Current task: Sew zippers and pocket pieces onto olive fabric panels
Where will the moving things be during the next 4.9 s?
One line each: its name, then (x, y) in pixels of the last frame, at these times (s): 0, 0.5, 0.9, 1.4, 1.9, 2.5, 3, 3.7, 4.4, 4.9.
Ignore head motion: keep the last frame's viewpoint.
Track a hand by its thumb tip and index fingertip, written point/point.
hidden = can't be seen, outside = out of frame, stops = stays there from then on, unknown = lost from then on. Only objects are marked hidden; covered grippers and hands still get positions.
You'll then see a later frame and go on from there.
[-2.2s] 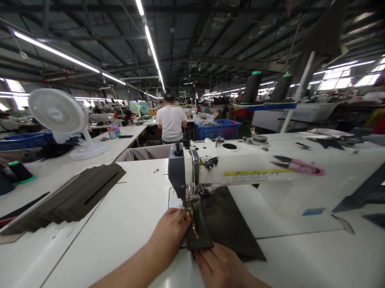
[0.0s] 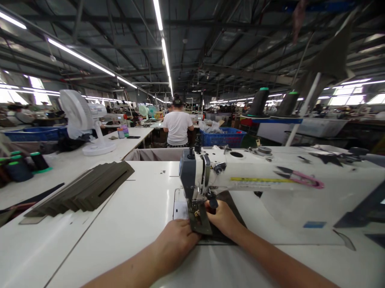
olive fabric pocket panel with brass zipper: (215, 219) (215, 217) (214, 217) (219, 217) (221, 216) (222, 209) (219, 208) (220, 204) stops
left hand: (198, 237)/(200, 244) (192, 237)/(199, 241) (195, 239)/(200, 241) (190, 244)/(201, 230) (195, 234)/(202, 230) (197, 224)/(202, 221) (194, 223)/(199, 224) (192, 215)/(196, 216) stops

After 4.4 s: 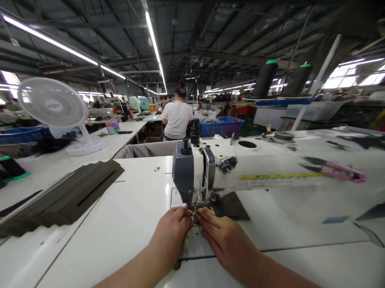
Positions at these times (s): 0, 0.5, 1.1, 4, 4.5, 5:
olive fabric pocket panel with brass zipper: (221, 206) (223, 205) (225, 204) (229, 243) (230, 239) (241, 258)
left hand: (191, 221)/(195, 223) (190, 221)/(195, 223) (190, 221)/(195, 222) outside/(280, 282) outside/(293, 278) (190, 233)/(195, 229)
right hand: (207, 229)/(195, 219) (208, 228)/(196, 214) (209, 226)/(200, 210) unknown

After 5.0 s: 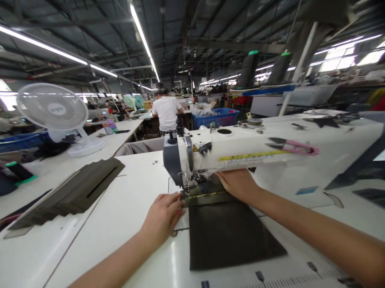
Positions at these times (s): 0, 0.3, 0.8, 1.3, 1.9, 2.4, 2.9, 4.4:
olive fabric pocket panel with brass zipper: (224, 224) (220, 217) (223, 212) (225, 214) (225, 211) (224, 209) (203, 237) (198, 240)
left hand: (183, 209)/(188, 206) (181, 201)/(186, 202) (183, 206)/(189, 205) (185, 205)/(189, 204) (184, 202)/(187, 204) (182, 200)/(185, 203) (182, 227)/(191, 228) (192, 226)/(197, 225)

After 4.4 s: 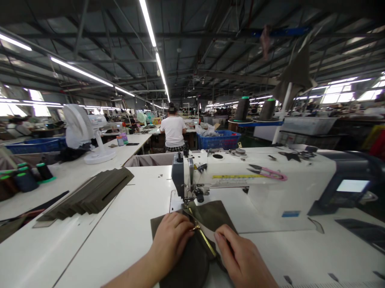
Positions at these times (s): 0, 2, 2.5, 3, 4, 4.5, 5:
olive fabric pocket panel with brass zipper: (194, 240) (205, 241) (214, 227) (208, 242) (214, 242) (211, 242) (211, 245)
left hand: (190, 230)/(194, 230) (191, 207)/(196, 207) (187, 210)/(190, 212) (183, 231)/(194, 225) (188, 241)/(193, 226) (184, 237)/(190, 218) (182, 240)/(192, 219)
right hand: (217, 238)/(217, 248) (147, 280)/(162, 254) (193, 229)/(190, 221) unknown

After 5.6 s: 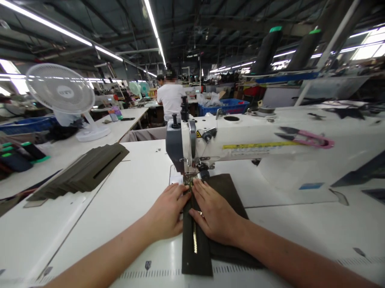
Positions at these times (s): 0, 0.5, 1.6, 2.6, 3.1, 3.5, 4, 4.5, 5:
olive fabric pocket panel with brass zipper: (214, 219) (211, 206) (214, 208) (210, 191) (208, 192) (208, 193) (212, 190) (209, 185) (210, 184)
left hand: (186, 216)/(194, 196) (185, 207)/(194, 194) (183, 211)/(193, 205) (179, 201)/(188, 196) (181, 203)/(190, 192) (180, 204)/(190, 192) (181, 205)/(192, 195) (177, 203)/(190, 196) (184, 200)/(190, 200)
right hand: (191, 212)/(190, 187) (194, 207)/(190, 188) (197, 231)/(189, 222) (195, 194)/(194, 191) (194, 183)/(196, 184) (194, 177)/(195, 180) (196, 221)/(188, 195) (199, 206)/(188, 191) (199, 207)/(189, 197)

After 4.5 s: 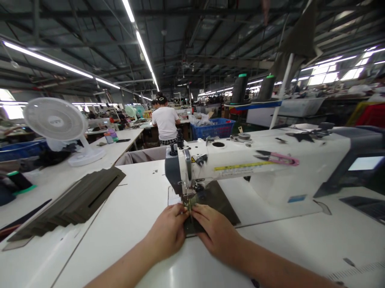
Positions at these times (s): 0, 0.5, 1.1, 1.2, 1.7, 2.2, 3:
olive fabric pocket panel with brass zipper: (209, 206) (210, 204) (210, 196) stops
left hand: (179, 227)/(192, 218) (186, 224)/(191, 223) (183, 212)/(189, 212) stops
right hand: (201, 229)/(190, 213) (201, 230)/(191, 220) (198, 214)/(189, 206) (198, 212)/(189, 206) (197, 208)/(190, 206) stops

